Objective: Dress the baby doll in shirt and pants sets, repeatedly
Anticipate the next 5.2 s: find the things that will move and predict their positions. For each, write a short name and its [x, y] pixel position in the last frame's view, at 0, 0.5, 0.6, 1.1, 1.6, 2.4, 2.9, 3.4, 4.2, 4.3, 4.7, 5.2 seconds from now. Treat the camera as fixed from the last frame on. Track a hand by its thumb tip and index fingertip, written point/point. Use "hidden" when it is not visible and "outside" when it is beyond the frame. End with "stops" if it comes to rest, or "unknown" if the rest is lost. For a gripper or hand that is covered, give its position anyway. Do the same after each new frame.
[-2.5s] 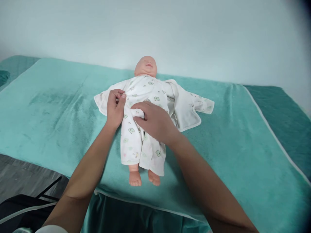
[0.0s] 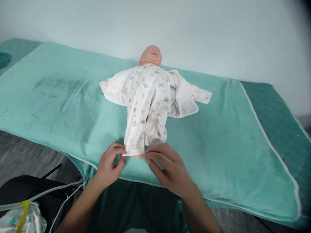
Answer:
white printed baby pants: [146, 110] [148, 108] [148, 108] [148, 114] [149, 115] [149, 116] [148, 116] [148, 112] [147, 116] stops
left hand: [123, 155]/[127, 154] [147, 153]/[159, 147] [148, 150]/[158, 147] [143, 162]/[148, 162] [141, 68]/[139, 68] [139, 62]/[133, 64] [140, 65]/[137, 69] unknown
right hand: [151, 157]/[146, 158] [160, 148]/[159, 144] [162, 150]/[159, 147] [164, 165]/[162, 163] [160, 70]/[161, 71] [153, 63]/[158, 66] [156, 66]/[151, 66] [148, 75]/[144, 69] [166, 82]/[166, 81] [166, 84]/[166, 82] [165, 82]/[167, 81] [166, 81]/[164, 79]

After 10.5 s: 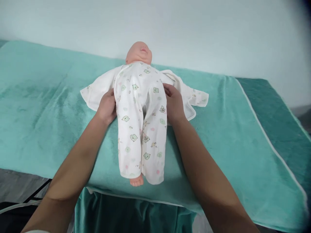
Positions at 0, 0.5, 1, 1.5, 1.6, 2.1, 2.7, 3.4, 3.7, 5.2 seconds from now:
white printed baby pants: [142, 120] [141, 118] [143, 125] [140, 157] stops
white printed baby shirt: [184, 94] [173, 97] [175, 97] [173, 98] [172, 100] [173, 101] [152, 109] [134, 103] [130, 104] [140, 103]
left hand: [124, 92]/[127, 89] [127, 124]/[128, 118] [120, 120]/[117, 124] [103, 116]/[108, 115] [93, 110]/[97, 106] [96, 106]/[96, 105] [103, 101]/[101, 102] [105, 113]/[101, 112] [115, 124]/[113, 121] [131, 135]/[133, 136]
right hand: [158, 91]/[156, 86] [149, 122]/[143, 117] [148, 129]/[146, 117] [164, 126]/[161, 128] [176, 115]/[175, 113] [184, 97]/[190, 98] [142, 81]/[139, 74] [119, 81]/[109, 72] [124, 82]/[121, 84] [152, 78]/[151, 80]

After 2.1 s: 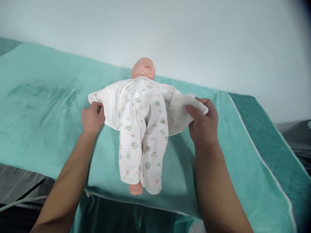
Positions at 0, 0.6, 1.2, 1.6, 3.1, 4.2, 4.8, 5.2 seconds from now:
white printed baby shirt: [174, 109] [156, 115] [140, 108] [136, 109] [144, 109] stops
left hand: [102, 108]/[102, 108] [111, 104]/[109, 106] [114, 115]/[109, 114] [122, 126]/[121, 123] [136, 137]/[138, 138] [127, 116]/[127, 123] [143, 81]/[145, 81] [141, 82]/[144, 83]
right hand: [184, 107]/[189, 108] [149, 89]/[146, 83] [127, 87]/[119, 79] [131, 89]/[129, 90] [157, 88]/[156, 89] [153, 75]/[151, 78] [151, 80]/[148, 82] [147, 84]/[146, 83]

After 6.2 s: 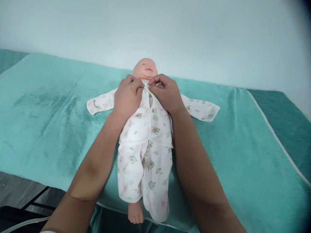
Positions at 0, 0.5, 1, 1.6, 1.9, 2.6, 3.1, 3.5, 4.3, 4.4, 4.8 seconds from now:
left hand: [138, 88]/[144, 90] [140, 87]/[146, 84] [139, 94]/[146, 96] [145, 97]/[147, 96] [145, 96]/[146, 97] [141, 99]/[150, 94] [143, 98]/[149, 97] [140, 98]/[147, 100] [145, 109]/[148, 113] [146, 112]/[149, 115] [146, 115]/[147, 116]
right hand: [152, 88]/[149, 86] [159, 87]/[150, 87] [146, 102]/[154, 102] [154, 99]/[152, 98] [151, 102]/[150, 97] [147, 105]/[149, 97] [154, 98]/[156, 97] [154, 101]/[153, 98] [145, 115]/[160, 120] [146, 118]/[159, 123] [151, 118]/[159, 125]

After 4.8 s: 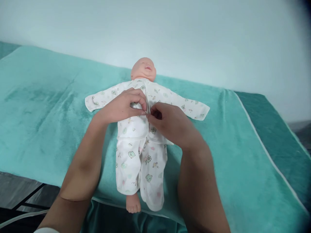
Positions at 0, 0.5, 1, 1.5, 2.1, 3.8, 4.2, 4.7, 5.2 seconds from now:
white printed baby shirt: [147, 109] [147, 110] [147, 111] [146, 111] [147, 111] [141, 113] [139, 111] [138, 111] [142, 102]
left hand: [144, 112]/[145, 113] [146, 111]/[145, 114] [146, 110]/[145, 114] [146, 111]/[147, 110] [140, 107]/[145, 112] [37, 213]/[31, 226] [95, 115]/[85, 102] [91, 105]/[95, 94] [143, 113]/[142, 116]
right hand: [149, 115]/[157, 121] [151, 110]/[154, 115] [151, 113]/[152, 112] [150, 116]/[151, 111] [150, 113]/[156, 110] [160, 108]/[162, 110] [149, 113]/[150, 109] [149, 117]/[150, 110] [148, 114]/[148, 113]

